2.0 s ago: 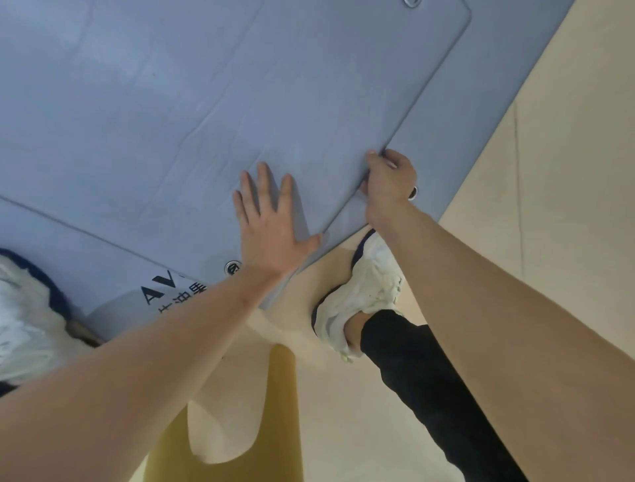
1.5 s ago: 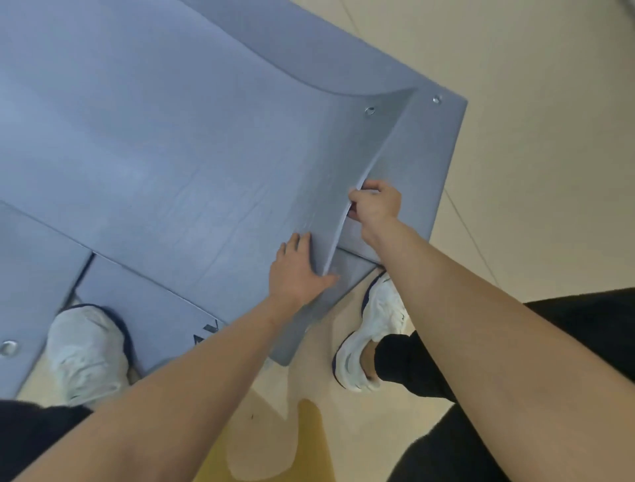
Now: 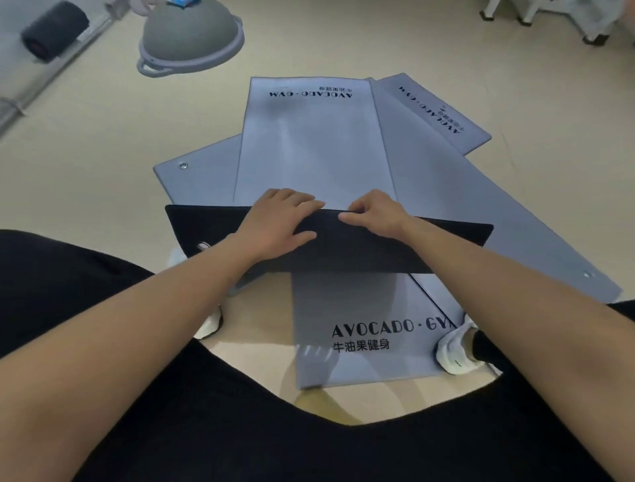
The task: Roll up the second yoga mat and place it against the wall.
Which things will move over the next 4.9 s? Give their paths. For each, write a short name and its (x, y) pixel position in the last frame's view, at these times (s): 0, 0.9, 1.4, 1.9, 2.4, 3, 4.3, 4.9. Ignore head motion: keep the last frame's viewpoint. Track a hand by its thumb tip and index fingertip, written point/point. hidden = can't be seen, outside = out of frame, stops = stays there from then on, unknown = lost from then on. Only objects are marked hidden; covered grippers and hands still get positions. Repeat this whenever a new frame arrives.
gray yoga mat with black underside: (317, 174) (321, 215) (321, 227) (321, 228) (320, 224) (323, 201) (317, 230) (316, 219)
left hand: (314, 232)/(320, 201) (316, 298)/(313, 260) (316, 305)/(309, 283) (317, 278)/(294, 272) (316, 259)/(302, 253) (323, 254)/(313, 236) (308, 330)/(305, 289) (311, 276)/(306, 256)
right hand: (340, 215)/(349, 227) (348, 289)/(353, 262) (346, 301)/(351, 291) (340, 272)/(356, 269) (346, 290)/(352, 263) (349, 249)/(356, 235) (340, 291)/(344, 282) (342, 304)/(347, 270)

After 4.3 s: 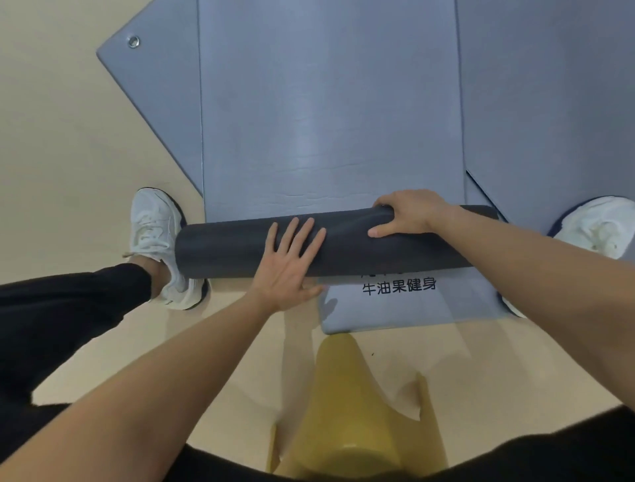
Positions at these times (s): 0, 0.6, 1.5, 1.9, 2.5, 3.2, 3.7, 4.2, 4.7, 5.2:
gray yoga mat with black underside: (332, 134) (331, 113) (332, 59) (333, 53) (336, 79) (335, 158) (341, 138) (343, 115) (343, 92) (348, 69)
left hand: (326, 286)/(319, 231) (326, 212)/(320, 176) (327, 185)/(309, 118) (327, 153)/(313, 88) (320, 181)/(318, 127) (340, 250)/(337, 195) (333, 200)/(322, 166) (345, 198)/(332, 138) (351, 129)/(339, 86) (350, 135)/(349, 59)
right hand: (367, 231)/(376, 210) (371, 248)/(379, 195) (362, 148)/(377, 115) (365, 160)/(367, 92) (360, 165)/(362, 130) (364, 274)/(379, 218) (366, 194)/(376, 159) (379, 171)/(398, 129) (375, 161)/(398, 98) (382, 115)/(389, 53)

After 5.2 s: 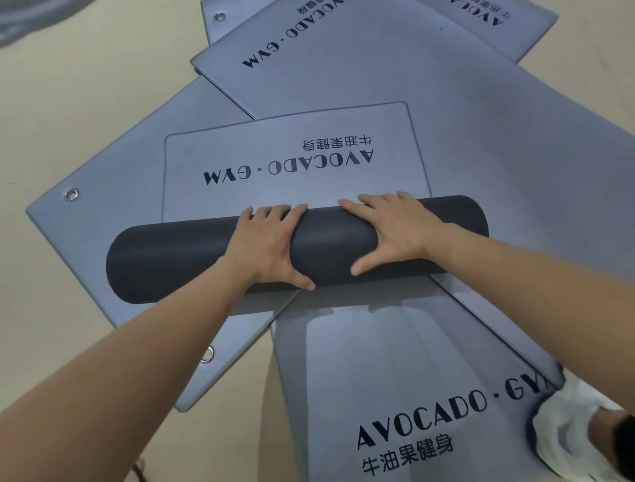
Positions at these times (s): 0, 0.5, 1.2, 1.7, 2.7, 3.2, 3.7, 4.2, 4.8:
gray yoga mat with black underside: (303, 219) (317, 282) (315, 385) (335, 356) (308, 269) (300, 257) (295, 260) (316, 253) (207, 358)
left hand: (316, 287)/(302, 205) (323, 344)/(309, 270) outside/(335, 404) (337, 382)/(324, 315) (340, 289)/(339, 235) (378, 331)/(382, 279) (394, 326)/(400, 262) (474, 399)/(406, 304) (351, 461)/(255, 340)
right hand: (349, 267)/(343, 196) (363, 335)/(354, 266) (379, 402)/(369, 329) (400, 392)/(392, 332) (455, 276)/(488, 229) (439, 253)/(461, 221) (427, 356)/(473, 300) (450, 340)/(463, 304) outside/(398, 328)

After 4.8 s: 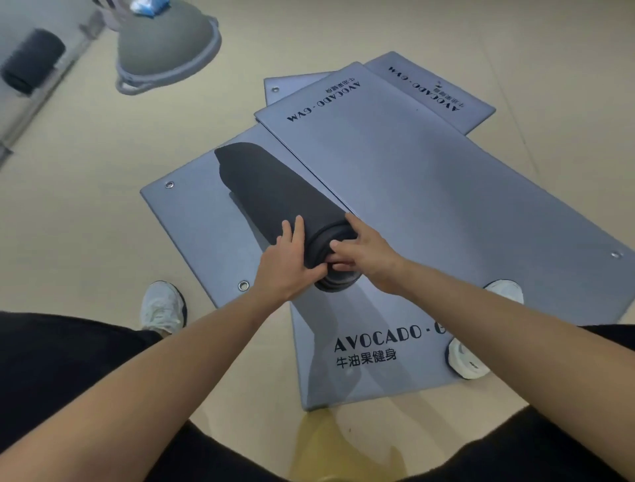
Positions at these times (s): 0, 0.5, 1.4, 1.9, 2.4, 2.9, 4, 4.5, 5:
gray yoga mat with black underside: (283, 209) (270, 213) (234, 90) outside hidden hidden hidden hidden hidden
left hand: (327, 262)/(296, 214) (271, 224)/(258, 193) (198, 86)/(207, 80) outside unknown
right hand: (330, 244)/(349, 215) (312, 250)/(327, 206) (277, 93)/(275, 73) outside unknown

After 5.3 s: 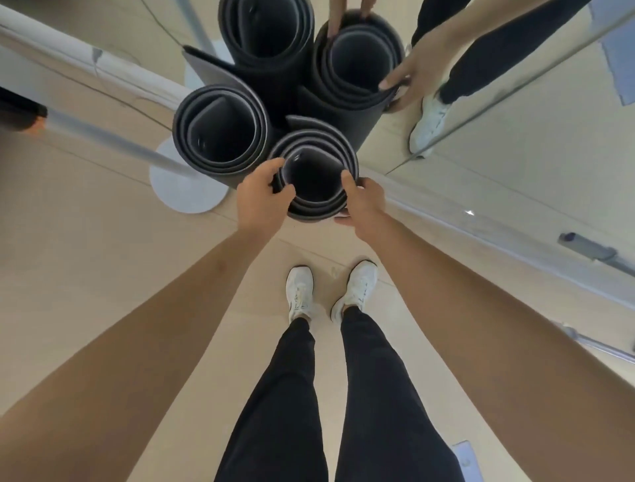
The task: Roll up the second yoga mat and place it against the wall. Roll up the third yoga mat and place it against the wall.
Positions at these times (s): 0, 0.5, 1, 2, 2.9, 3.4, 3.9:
gray yoga mat with black underside: (315, 174) (310, 177) (320, 172) (398, 330) hidden hidden hidden
left hand: (288, 189)/(286, 164) (291, 200)/(269, 195) (301, 199)/(279, 194) outside outside outside outside
right hand: (342, 173)/(343, 184) (339, 196)/(343, 177) (351, 185)/(359, 167) outside outside outside outside

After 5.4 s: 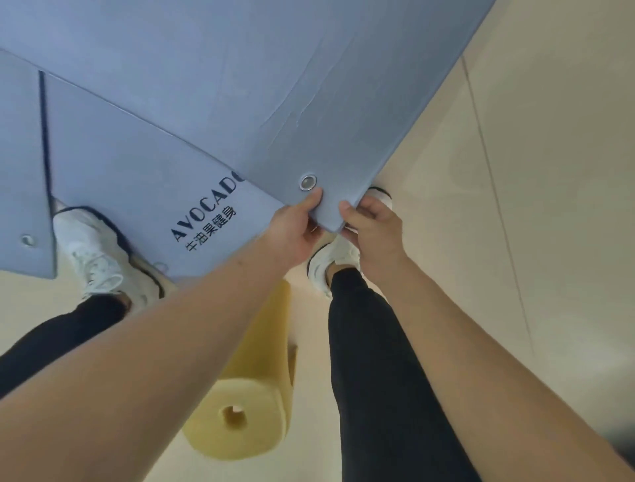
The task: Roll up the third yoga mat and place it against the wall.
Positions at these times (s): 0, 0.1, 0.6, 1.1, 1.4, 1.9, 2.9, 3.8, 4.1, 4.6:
gray yoga mat with black underside: (268, 79) (251, 98) (177, 151) (93, 136) (28, 120) (5, 170) outside outside outside outside
left hand: (324, 192)/(322, 191) (302, 209)/(296, 206) (146, 307)/(130, 298) (118, 283)/(132, 266) (75, 273)/(90, 267) (21, 314)/(34, 301) (138, 249)/(73, 190) (65, 273)/(37, 231) (33, 258)/outside (101, 246)/(50, 204)
right hand: (340, 207)/(342, 203) (338, 207)/(342, 202) (262, 249)/(299, 218) (149, 269)/(195, 239) (186, 235)/(200, 163) (134, 270)/(152, 268) (107, 159)/(128, 150) (62, 255)/(95, 215) (34, 233)/(88, 210) (59, 204)/(116, 188)

